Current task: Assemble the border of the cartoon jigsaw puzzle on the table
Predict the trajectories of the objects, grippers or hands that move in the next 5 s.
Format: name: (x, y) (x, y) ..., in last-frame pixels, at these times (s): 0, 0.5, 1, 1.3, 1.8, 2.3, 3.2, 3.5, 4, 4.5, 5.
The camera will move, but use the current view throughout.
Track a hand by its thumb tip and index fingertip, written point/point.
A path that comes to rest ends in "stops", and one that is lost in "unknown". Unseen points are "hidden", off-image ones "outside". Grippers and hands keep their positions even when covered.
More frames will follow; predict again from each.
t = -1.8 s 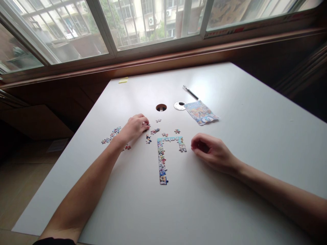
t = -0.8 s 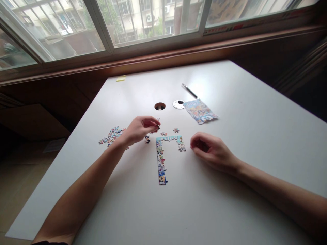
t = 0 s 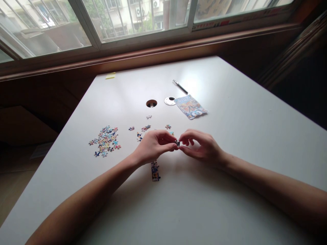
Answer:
dark blue puzzle piece: (178, 144) (176, 149) stops
left hand: (180, 147)/(178, 144) (168, 146)/(175, 148) (169, 152)/(178, 148) (168, 154)/(178, 152) (168, 154)/(178, 152) (169, 155)/(177, 153) stops
right hand: (182, 147)/(182, 144) (181, 150)/(179, 148) stops

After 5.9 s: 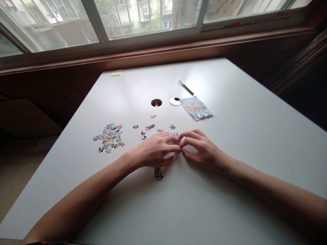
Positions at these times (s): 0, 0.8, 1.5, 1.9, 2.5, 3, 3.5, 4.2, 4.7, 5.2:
dark multicolored puzzle piece: (152, 126) (152, 126) (151, 125) (148, 120) (134, 113) (134, 117) (128, 119) hidden hidden hidden
brown and blue puzzle piece: (173, 127) (173, 127) (173, 127) (173, 127) (173, 127) (173, 127) (173, 127) (173, 127) (173, 127) (164, 126)
left hand: (173, 157)/(181, 152) (140, 125)/(142, 127) (150, 127)/(151, 127) (148, 121)/(146, 122) (136, 114)/(132, 116) (134, 117)/(134, 119) (128, 120)/(130, 121) (144, 123)/(151, 123) (156, 127)/(158, 128) (160, 126)/(160, 129)

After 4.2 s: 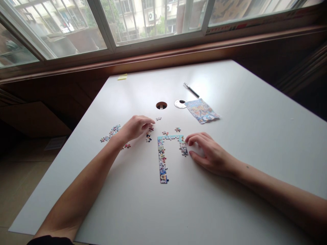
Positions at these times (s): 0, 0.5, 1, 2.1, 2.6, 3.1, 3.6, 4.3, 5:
brown and blue puzzle piece: (178, 129) (178, 129) (169, 129) (189, 143) (189, 145) (191, 147) (142, 134) stops
left hand: (150, 125)/(156, 125) (161, 130)/(164, 131) (165, 128)/(165, 131) (192, 147)/(188, 138) (192, 149)/(189, 142) (189, 151)/(191, 150) (141, 132)/(144, 132) (149, 128)/(151, 128) (160, 121)/(163, 119)
right hand: (193, 152)/(190, 148) (192, 149)/(190, 148) (192, 149)/(191, 148) (191, 149)/(191, 144) (191, 151)/(189, 148) (194, 152)/(193, 147) (196, 144)/(194, 142) stops

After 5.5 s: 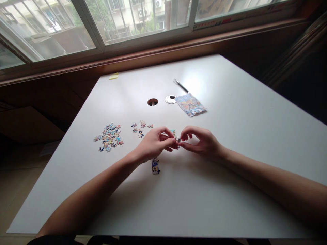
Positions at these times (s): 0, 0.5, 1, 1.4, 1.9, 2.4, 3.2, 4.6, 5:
pale multicolored puzzle piece: (178, 141) (177, 147) (177, 150) (175, 141) (144, 118) (142, 122) hidden (140, 122) (140, 122)
pink and white puzzle piece: (143, 122) (143, 122) (143, 122) (143, 122) (143, 122) (143, 122) (144, 124) (173, 147) (173, 148)
left hand: (179, 141)/(175, 141) (169, 137)/(168, 135) (166, 139)/(169, 141) (171, 140)/(174, 142) (145, 119)/(148, 119) (141, 121)/(143, 123) (146, 123)/(147, 124) (174, 147)/(179, 149) (175, 149)/(179, 151)
right hand: (181, 144)/(183, 141) (180, 150)/(181, 147) (183, 151)/(182, 150) (181, 149)/(179, 143) (182, 147)/(177, 139) (182, 147)/(177, 140) (182, 147)/(177, 141) (183, 152)/(184, 152) (183, 152)/(183, 152)

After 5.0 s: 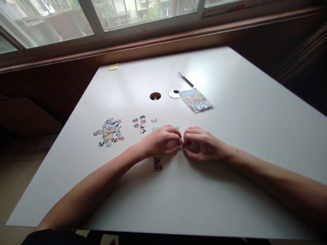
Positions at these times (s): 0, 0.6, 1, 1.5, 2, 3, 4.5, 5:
partly assembled puzzle border: (157, 163) (157, 163) (157, 163) (157, 163) (157, 163) (163, 141) (161, 139) (161, 139)
left hand: (179, 146)/(182, 148) (178, 146)/(182, 148) (179, 148)/(181, 150) (174, 145)/(179, 147) (178, 146)/(180, 145) (161, 150)/(162, 136) (159, 163)/(159, 138) (135, 130)/(135, 133)
right hand: (187, 149)/(187, 149) (187, 149)/(184, 149) (186, 149)/(188, 151) (186, 145)/(186, 145) (185, 145)/(187, 144) (184, 144)/(182, 141) (183, 142)/(179, 138) (185, 141)/(181, 135)

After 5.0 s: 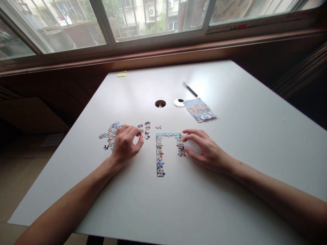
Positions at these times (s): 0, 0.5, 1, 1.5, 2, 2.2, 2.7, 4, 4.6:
pink and blue puzzle piece: (148, 127) (148, 127) (148, 127) (148, 127) (148, 127) (148, 127) (148, 127) (163, 129) (187, 147)
left hand: (140, 136)/(140, 138) (141, 133)/(143, 131) (136, 132)/(140, 131) (132, 131)/(137, 129) (139, 133)/(140, 132) (139, 134)/(140, 133) (140, 132)/(142, 131) (164, 132)/(166, 131) (190, 149)/(184, 148)
right hand: (188, 150)/(184, 144) (188, 149)/(184, 143) (192, 147)/(187, 142) (193, 147)/(191, 146) stops

